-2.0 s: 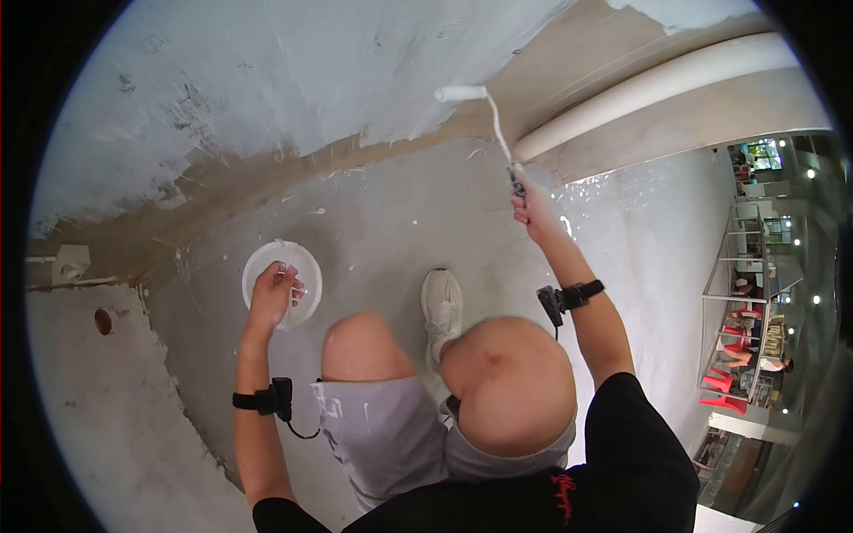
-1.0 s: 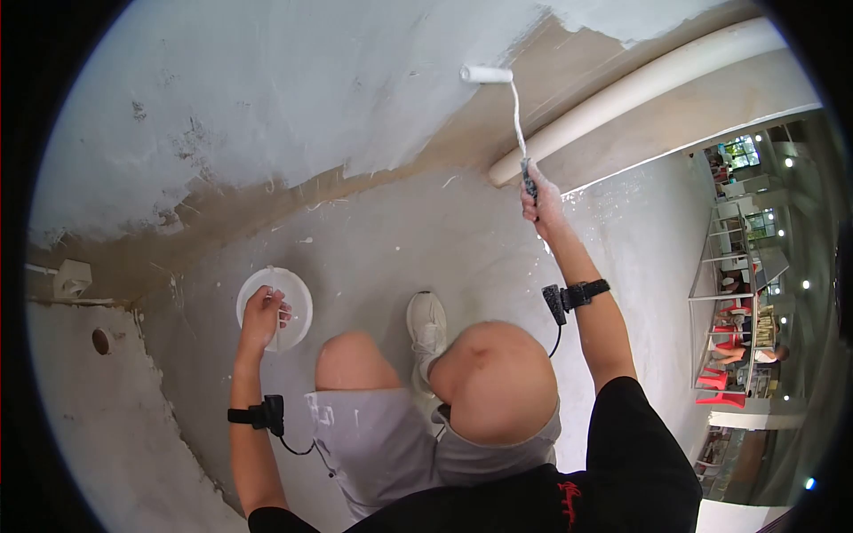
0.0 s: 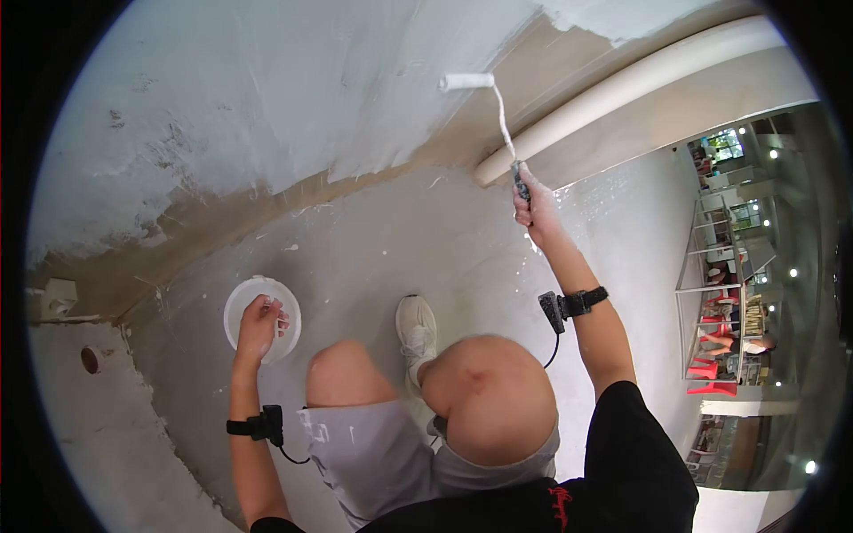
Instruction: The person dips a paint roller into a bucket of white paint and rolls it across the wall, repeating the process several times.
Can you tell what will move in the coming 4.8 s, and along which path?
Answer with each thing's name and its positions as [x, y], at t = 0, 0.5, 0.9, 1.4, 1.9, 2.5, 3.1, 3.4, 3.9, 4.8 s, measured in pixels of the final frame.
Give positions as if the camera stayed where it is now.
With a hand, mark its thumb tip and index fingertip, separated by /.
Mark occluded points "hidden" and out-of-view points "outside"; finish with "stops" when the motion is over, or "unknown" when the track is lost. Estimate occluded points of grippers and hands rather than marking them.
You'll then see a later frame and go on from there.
small paint roller: [503, 120] [545, 38] [445, 139] [404, 194] [506, 93] [448, 150] [428, 182] [507, 109] [530, 103] [496, 138]
right hand: [521, 167]/[519, 192] [551, 105]/[531, 134] [455, 186]/[451, 210] [420, 217]/[423, 236] [527, 150]/[521, 175] [466, 191]/[464, 216] [445, 209]/[448, 229] [527, 159]/[522, 182] [548, 149]/[543, 172] [514, 175]/[513, 197]

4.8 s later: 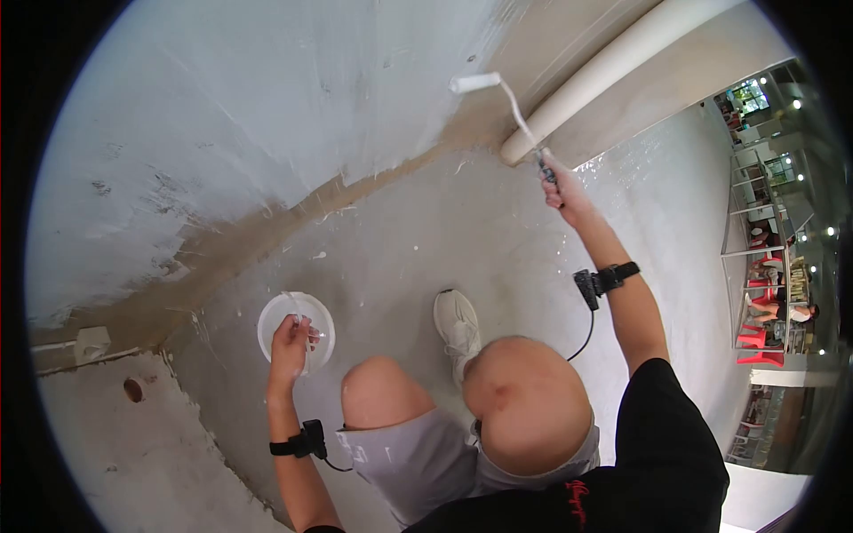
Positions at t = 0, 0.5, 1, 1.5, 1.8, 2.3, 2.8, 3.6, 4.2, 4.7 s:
small paint roller: [517, 115] [587, 32] [488, 150] [502, 134] [575, 68] [564, 82] [488, 153] [611, 32] [541, 97] [560, 62]
white paint bucket: [296, 332] [295, 337] [297, 330] [295, 333] [293, 336] [296, 337] [298, 329] [296, 335] [304, 333] [313, 327]
right hand: [543, 154]/[545, 178] [608, 92]/[600, 117] [510, 175]/[514, 197] [531, 153]/[538, 174] [613, 105]/[616, 134] [593, 122]/[594, 148] [505, 167]/[512, 185] [646, 85]/[640, 114] [562, 139]/[555, 167] [568, 111]/[554, 136]

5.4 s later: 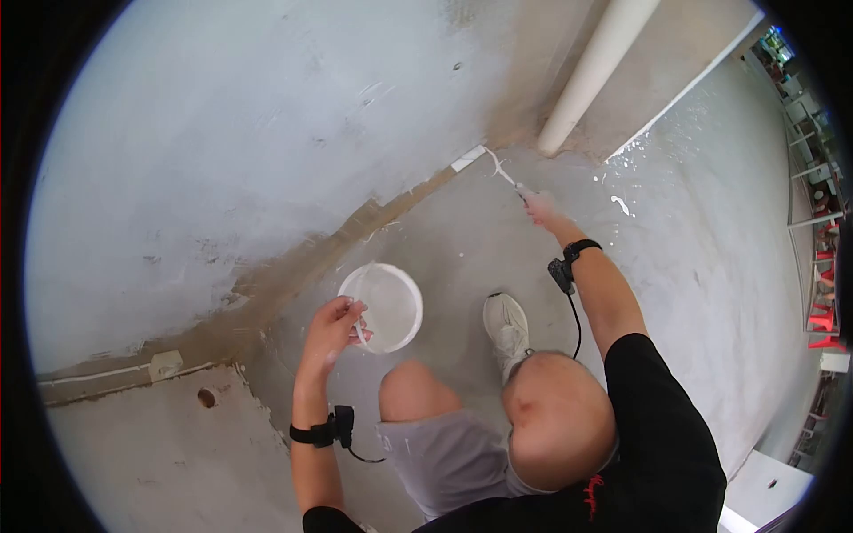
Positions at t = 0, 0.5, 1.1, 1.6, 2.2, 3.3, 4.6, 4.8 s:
small paint roller: [498, 169] [514, 134] [493, 156] [473, 185] [416, 300] [405, 307] [444, 303] [460, 301]
white paint bucket: [380, 308] [369, 303] [373, 301] [361, 309] [374, 320] [382, 327] stops
left hand: [358, 305]/[363, 311] [360, 288]/[365, 295] [357, 290]/[361, 298] [354, 296]/[358, 302] [365, 303]/[370, 306] [374, 317]/[376, 323] stops
right hand: [517, 185]/[527, 207] [548, 161]/[557, 184] [519, 188]/[525, 211] [499, 208]/[516, 228] [437, 296]/[463, 294] [420, 311]/[422, 307] [496, 320]/[504, 307] [509, 321]/[519, 309]

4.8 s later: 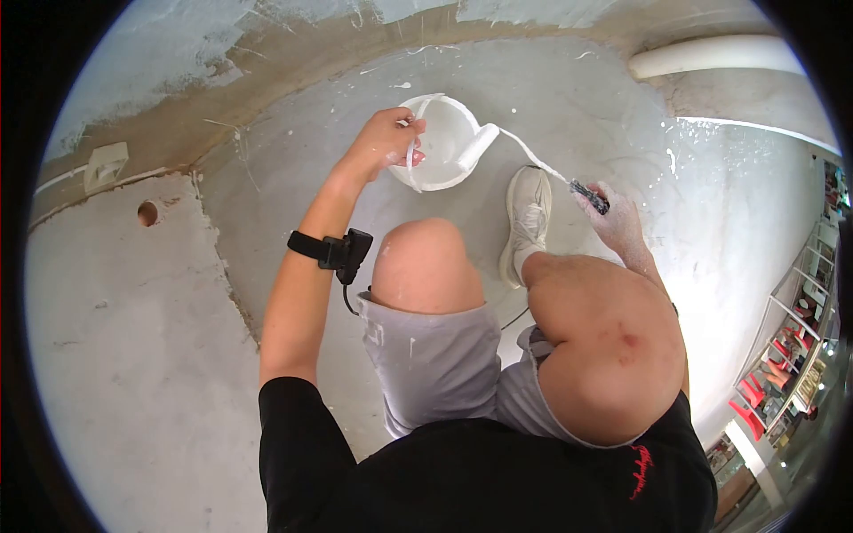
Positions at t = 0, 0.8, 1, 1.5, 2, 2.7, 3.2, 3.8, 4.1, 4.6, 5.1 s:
small paint roller: [529, 152] hidden hidden outside hidden [692, 3] [714, 3] [707, 12] [726, 9] hidden hidden
right hand: [580, 197]/[590, 191] [741, 82]/[732, 83] [758, 48]/[750, 46] [707, 45]/[692, 43] [744, 38]/[726, 48] [689, 43]/[669, 55] [710, 42]/[691, 53] [707, 50]/[688, 65] [719, 44]/[697, 55] [746, 40]/[724, 51] [714, 25]/[688, 36]

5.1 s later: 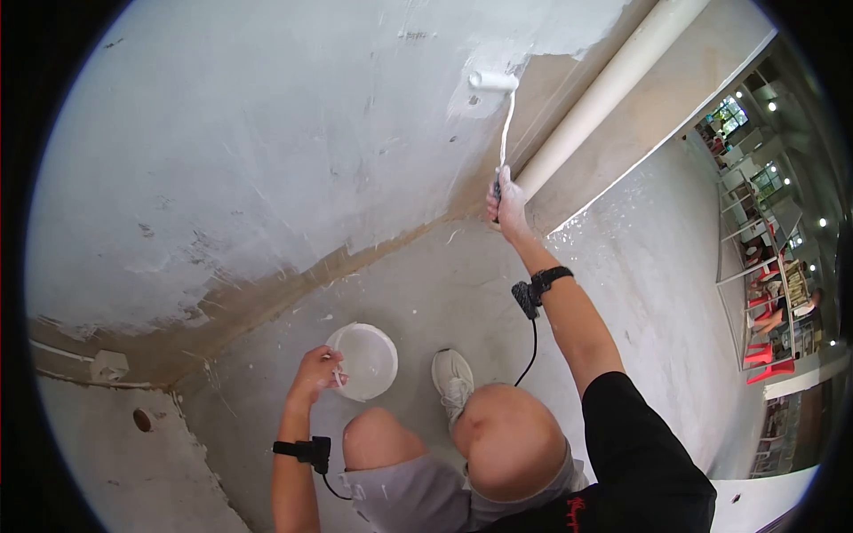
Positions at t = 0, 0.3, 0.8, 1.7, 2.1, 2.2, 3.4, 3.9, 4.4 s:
small paint roller: [505, 127] [498, 151] [501, 98] [521, 91] [483, 171] [489, 162] [472, 205] [512, 179] [468, 222]
right hand: [507, 167]/[494, 192] [503, 191]/[491, 210] [503, 142]/[490, 167] [523, 134]/[510, 159] [491, 209]/[485, 233] [497, 200]/[490, 224] [482, 234]/[481, 258] [515, 214]/[506, 237] [480, 244]/[479, 266]

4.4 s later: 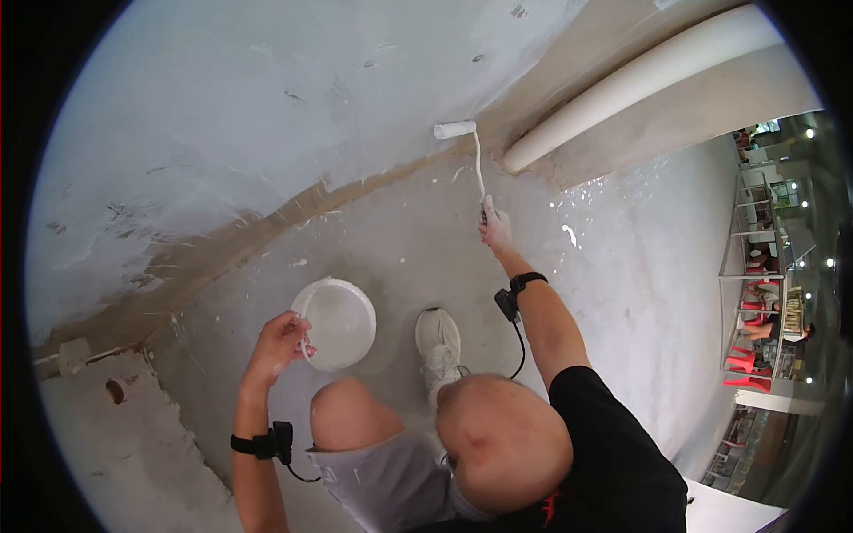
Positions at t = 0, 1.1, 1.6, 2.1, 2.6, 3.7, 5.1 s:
small paint roller: [478, 164] [510, 147] [502, 159] [537, 129] [512, 153] [534, 125] [611, 67]
white paint bucket: [333, 322] [328, 321] [326, 321] [324, 322] [330, 322] [332, 334] [323, 338]
right hand: [490, 194]/[485, 218] [525, 188]/[528, 212] [519, 185]/[526, 207] [551, 172]/[554, 199] [526, 182]/[531, 206] [538, 170]/[529, 199] [611, 112]/[593, 142]

